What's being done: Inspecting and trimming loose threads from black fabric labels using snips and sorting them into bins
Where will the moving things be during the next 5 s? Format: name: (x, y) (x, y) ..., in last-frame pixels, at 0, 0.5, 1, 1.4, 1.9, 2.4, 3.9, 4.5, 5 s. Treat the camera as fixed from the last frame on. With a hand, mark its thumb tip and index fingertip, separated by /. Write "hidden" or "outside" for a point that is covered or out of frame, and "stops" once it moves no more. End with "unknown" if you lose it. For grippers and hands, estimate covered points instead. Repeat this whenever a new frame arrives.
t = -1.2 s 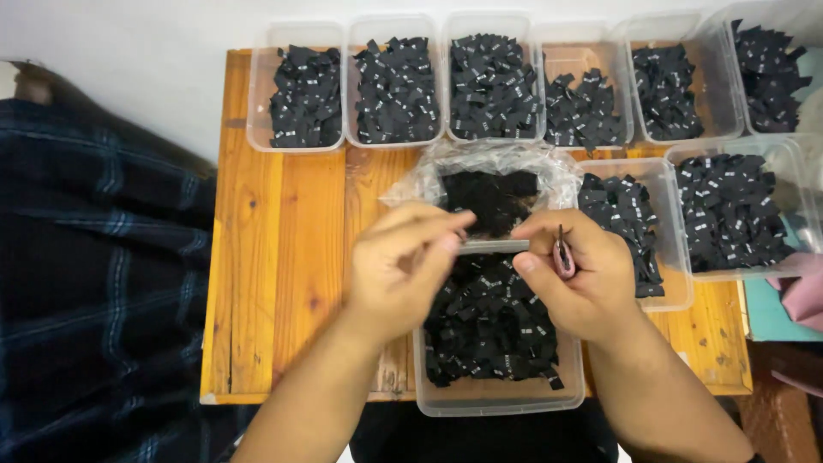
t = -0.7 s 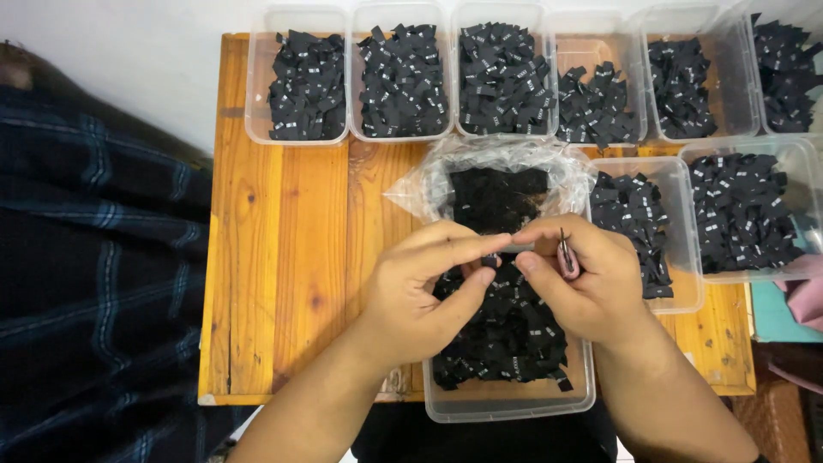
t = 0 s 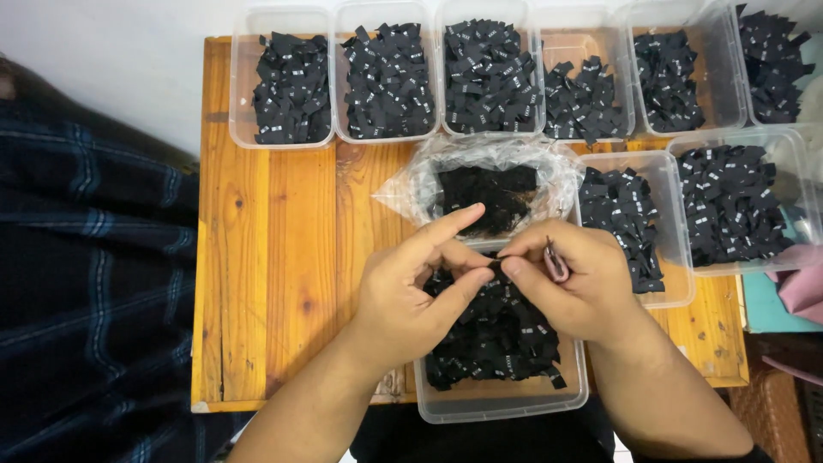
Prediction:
pink thread snips: (554, 261) (562, 254) (559, 258) (547, 270) (546, 265) (540, 270) (544, 264) (544, 264) (531, 270)
small black fabric label: (495, 264) (497, 258) (494, 259) (491, 269) (481, 251) (476, 257) (486, 260) stops
left hand: (488, 275)/(476, 208) (483, 269)/(476, 210) (455, 255)/(474, 218) (484, 277)/(488, 231) (474, 266)/(469, 233) (474, 263)/(483, 237) (478, 262)/(483, 254) (478, 263)/(483, 258) (473, 258)/(474, 256)
right hand: (508, 259)/(508, 259) (518, 249)/(514, 247) (516, 252)/(510, 248) (496, 266)/(492, 259) (496, 265)/(495, 254) (488, 269)/(492, 260) (492, 264)/(497, 262) (493, 263)/(496, 258) (488, 271)/(483, 257)

